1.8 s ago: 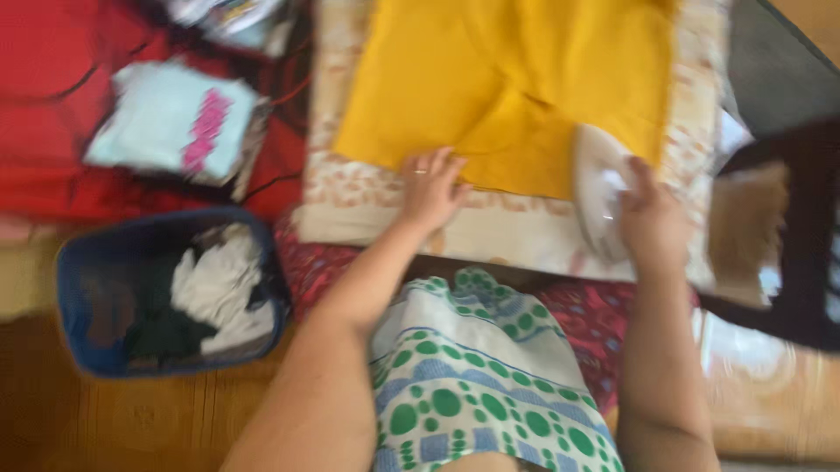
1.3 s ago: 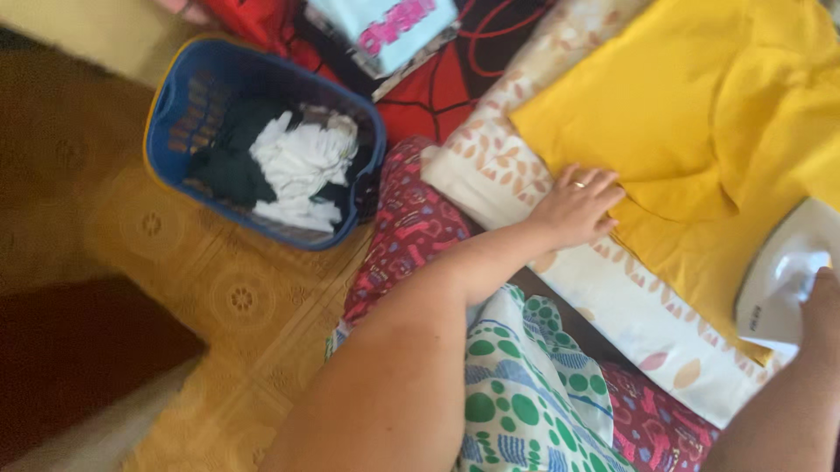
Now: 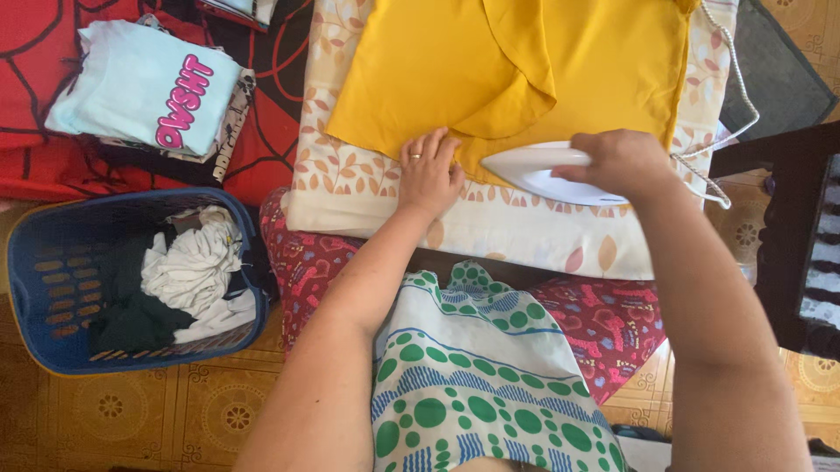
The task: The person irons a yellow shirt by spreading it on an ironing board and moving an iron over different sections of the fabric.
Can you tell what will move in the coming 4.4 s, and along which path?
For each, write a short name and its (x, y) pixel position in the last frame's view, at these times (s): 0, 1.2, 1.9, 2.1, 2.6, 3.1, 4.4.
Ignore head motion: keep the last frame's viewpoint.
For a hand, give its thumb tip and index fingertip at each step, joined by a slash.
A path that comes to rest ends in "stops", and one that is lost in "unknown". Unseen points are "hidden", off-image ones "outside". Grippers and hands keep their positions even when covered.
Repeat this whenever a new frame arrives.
white clothes iron: (556, 174) (583, 192) (676, 123) (688, 106) (658, 120) (566, 187) (507, 160)
left hand: (455, 165)/(454, 140) (459, 166)/(457, 138) (462, 175)/(459, 148) (463, 175)/(460, 148) (460, 175)/(457, 148) (459, 172)/(456, 145) (450, 162)/(439, 130)
right hand: (556, 175)/(577, 156) (580, 192)/(606, 175) (685, 103)/(720, 112) (702, 82)/(739, 83) (657, 107)/(680, 96) (574, 200)/(585, 174) (499, 152)/(520, 133)

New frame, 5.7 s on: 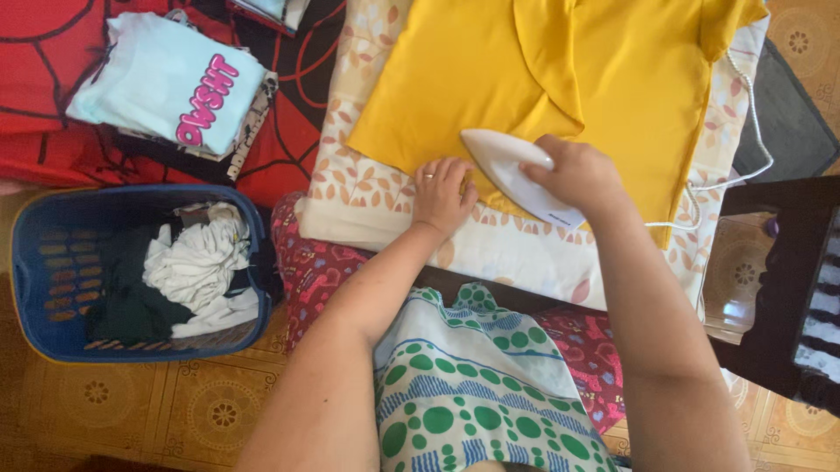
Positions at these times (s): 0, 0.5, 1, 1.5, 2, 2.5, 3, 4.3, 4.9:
white clothes iron: (525, 177) (494, 185) (467, 121) (439, 145) (451, 125) (458, 91) (447, 172) (532, 254) (487, 195)
left hand: (470, 184)/(467, 166) (422, 156)/(407, 139) (378, 147)/(367, 139) (367, 144)/(355, 132) (365, 143)/(354, 133) (365, 145)/(355, 134) (380, 151)/(367, 132) (375, 141)/(367, 135) (384, 151)/(366, 133)
right hand: (524, 167)/(538, 150) (490, 180)/(503, 160) (461, 104)/(485, 93) (433, 136)/(443, 118) (445, 115)/(465, 93) (450, 71)/(477, 64) (443, 169)/(465, 150) (529, 257)/(546, 236) (504, 188)/(495, 158)

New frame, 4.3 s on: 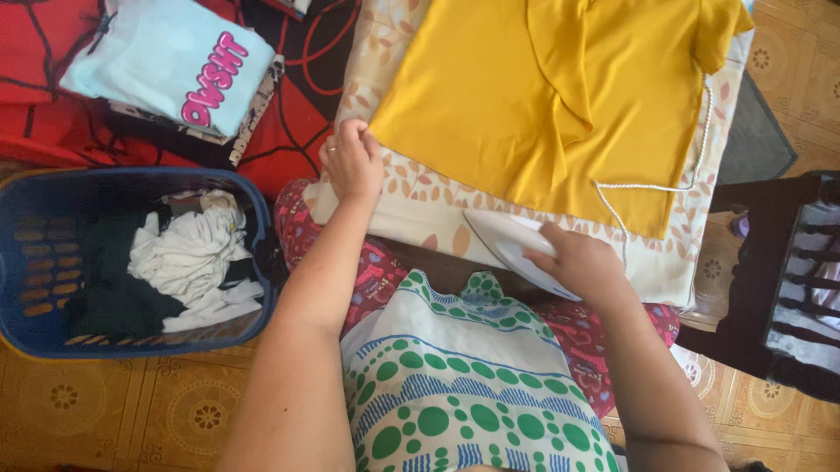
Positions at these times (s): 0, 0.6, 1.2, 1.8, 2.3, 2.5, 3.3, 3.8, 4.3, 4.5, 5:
white clothes iron: (528, 250) (486, 190) (535, 145) (527, 151) (475, 164) (460, 197) (487, 219) (489, 211) (567, 266) (616, 270) (664, 208)
yellow shirt: (558, 94) (558, 94) (558, 94) (558, 94) (558, 94) (558, 94) (558, 94) (558, 94) (562, 105) (540, 113) (483, 149)
left hand: (370, 132)/(362, 125) (379, 142)/(362, 122) (380, 144)/(364, 125) (379, 145)/(362, 124) (380, 142)/(363, 123) (379, 140)/(364, 121) (377, 139)/(361, 120) (389, 136)/(366, 115) (372, 144)/(370, 130) (284, 166)/(276, 159) (319, 191)/(307, 185)
right hand: (524, 253)/(541, 232) (504, 184)/(496, 153) (550, 132)/(546, 106) (539, 138)/(531, 112) (485, 155)/(472, 131) (464, 191)/(447, 168) (501, 229)/(492, 196) (496, 208)/(483, 175) (583, 277)/(556, 257) (631, 280)/(611, 267) (666, 216)/(661, 198)

